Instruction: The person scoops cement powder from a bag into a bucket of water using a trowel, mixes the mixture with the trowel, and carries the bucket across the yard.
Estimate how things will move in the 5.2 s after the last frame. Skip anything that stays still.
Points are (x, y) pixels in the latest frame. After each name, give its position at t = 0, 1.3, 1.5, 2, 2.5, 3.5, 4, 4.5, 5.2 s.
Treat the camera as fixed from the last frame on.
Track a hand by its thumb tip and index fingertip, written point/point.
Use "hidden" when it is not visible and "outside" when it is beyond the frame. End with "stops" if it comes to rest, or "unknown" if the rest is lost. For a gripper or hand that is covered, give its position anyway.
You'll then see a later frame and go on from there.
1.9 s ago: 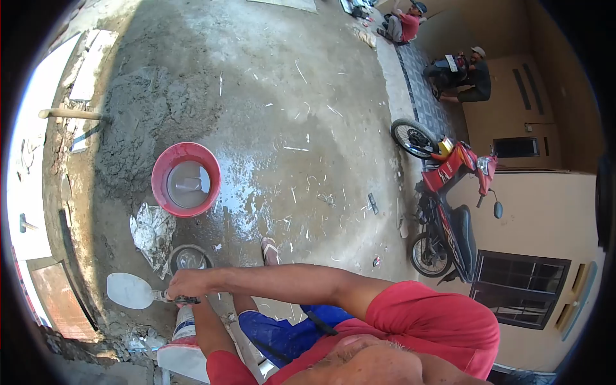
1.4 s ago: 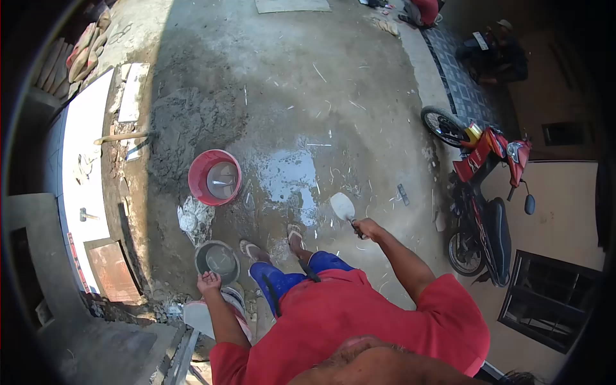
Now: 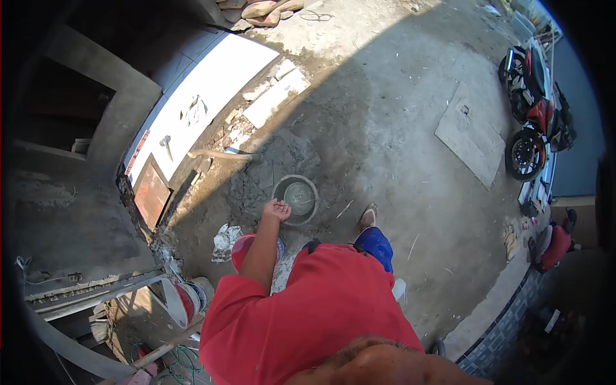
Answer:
small dark gray bucket: (296, 199) (322, 68) (316, 45) (303, 24) (284, 17) (278, 27) stops
metal trowel with dark handle: (399, 290) (423, 55) (420, 35) (389, 4) outside outside outside stops
left hand: (275, 198)/(279, 200) (310, 55)/(314, 56) (303, 28)/(306, 29) (290, 10)/(292, 10) (278, 6)/(279, 6) (279, 17)/(280, 18) (304, 19)/(306, 23) outside/(322, 3) outside
right hand: (397, 299)/(391, 300) (434, 64)/(436, 68) (425, 37)/(428, 41) (393, 5)/(394, 8) outside outside outside outside outside

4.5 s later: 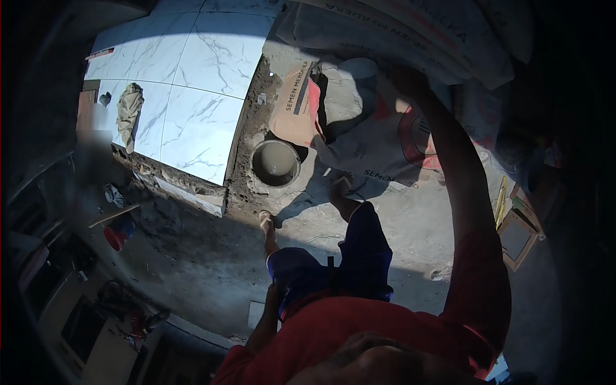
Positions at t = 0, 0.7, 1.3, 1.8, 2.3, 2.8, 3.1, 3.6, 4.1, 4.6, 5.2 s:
metal trowel with dark handle: (364, 68) (355, 75) (333, 77) (351, 109) (359, 107) (346, 133) (305, 172) (279, 178) (275, 170) (267, 167) (265, 177)
left hand: (287, 287)/(278, 279) (318, 266)/(292, 266) (321, 275)/(300, 272) (323, 272)/(301, 270) (339, 266)/(312, 265) (338, 264)/(312, 266) (336, 262)/(311, 265) (295, 214)/(293, 216) (330, 260)/(312, 255) stops
right hand: (391, 78)/(393, 73) (382, 74)/(381, 73) (357, 84)/(357, 84) (357, 114)/(354, 114) (374, 102)/(370, 98) (383, 128)/(374, 116) (336, 173)/(332, 163) (305, 189)/(306, 183) (290, 178)/(298, 178) (277, 172)/(283, 175) (277, 178)/(283, 182)

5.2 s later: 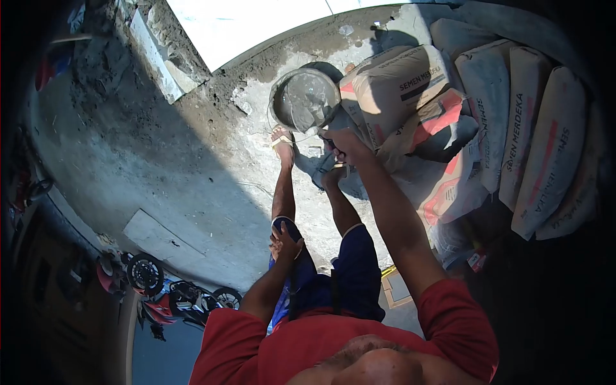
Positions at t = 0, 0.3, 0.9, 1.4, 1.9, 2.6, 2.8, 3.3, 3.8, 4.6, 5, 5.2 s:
metal trowel with dark handle: (308, 118) (380, 154) (473, 128) (468, 125) (451, 137) (447, 142) (449, 145) (442, 151) (439, 155) (438, 171) (326, 123) (312, 107)
right hand: (324, 132)/(328, 143) (412, 192)/(416, 182) (491, 132)/(489, 128) (463, 141)/(464, 139) (455, 144)/(454, 142) (456, 147)/(455, 144) (454, 157)/(457, 156) (450, 162)/(453, 159) (456, 167)/(452, 163) (478, 193)/(474, 176) (360, 153)/(358, 148) (327, 127)/(330, 129)

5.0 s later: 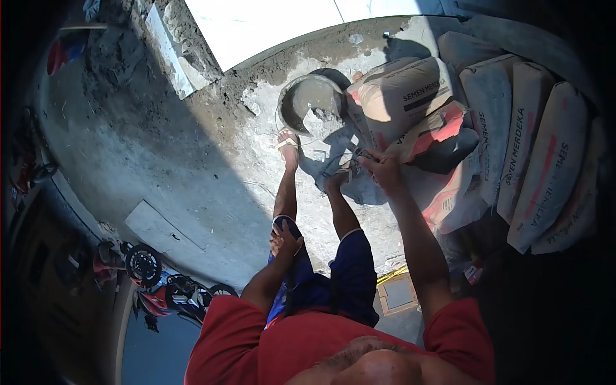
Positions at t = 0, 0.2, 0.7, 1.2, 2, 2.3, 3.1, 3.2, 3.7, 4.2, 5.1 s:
metal trowel with dark handle: (330, 129) (319, 112) (311, 106) (317, 124) (470, 143) (457, 154) (438, 165) (436, 165) (448, 172) (366, 157) (322, 121)
right hand: (361, 159)/(359, 154) (332, 133)/(335, 135) (320, 120)/(322, 126) (329, 133)/(329, 141) (473, 171)/(469, 171) (456, 162)/(454, 163) (442, 179)/(439, 179) (441, 182)/(437, 184) (459, 212)/(452, 213) (390, 199)/(383, 202) (330, 129)/(318, 138)

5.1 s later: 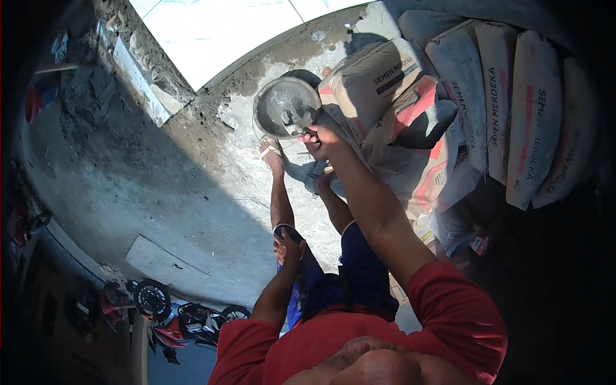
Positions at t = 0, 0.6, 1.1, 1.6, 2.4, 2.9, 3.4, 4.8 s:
metal trowel with dark handle: (299, 120) (373, 155) (456, 108) (441, 93) (438, 111) (433, 118) (422, 133) (425, 156)
right hand: (309, 126)/(298, 137) (405, 184)/(410, 182) (477, 113)/(475, 109) (451, 100)/(452, 102) (446, 117)/(447, 117) (445, 119)/(440, 116) (431, 125)/(436, 123) (458, 182)/(454, 167)

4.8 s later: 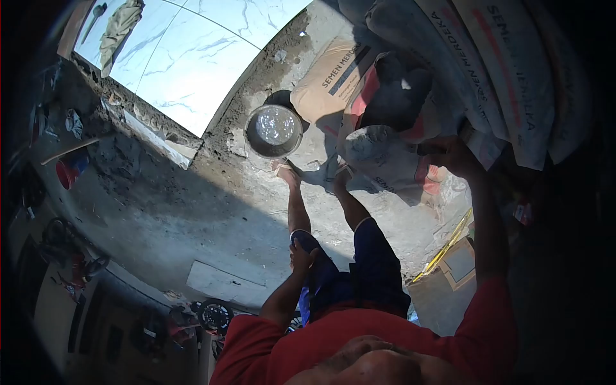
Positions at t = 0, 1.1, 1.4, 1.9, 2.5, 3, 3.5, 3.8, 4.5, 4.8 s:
metal trowel with dark handle: (381, 144) (278, 141) (272, 148) (400, 136) (401, 105) (398, 123) (387, 125) (384, 118) (380, 147) (287, 152)
left hand: (318, 250)/(294, 239) (316, 251)/(293, 241) (316, 250)/(293, 240) (304, 259)/(283, 257) (316, 264)/(298, 265) (316, 265)/(298, 265) (314, 265)/(295, 266) (312, 265)/(294, 265) (307, 263)/(287, 262) (305, 264)/(287, 263)
right hand: (427, 161)/(422, 144) (286, 142)/(286, 145) (283, 148)/(285, 155) (426, 176)/(426, 170) (410, 130)/(415, 121) (413, 134)/(413, 127) (394, 140)/(396, 130) (400, 130)/(401, 130) (426, 169)/(423, 153) (315, 175)/(320, 173)

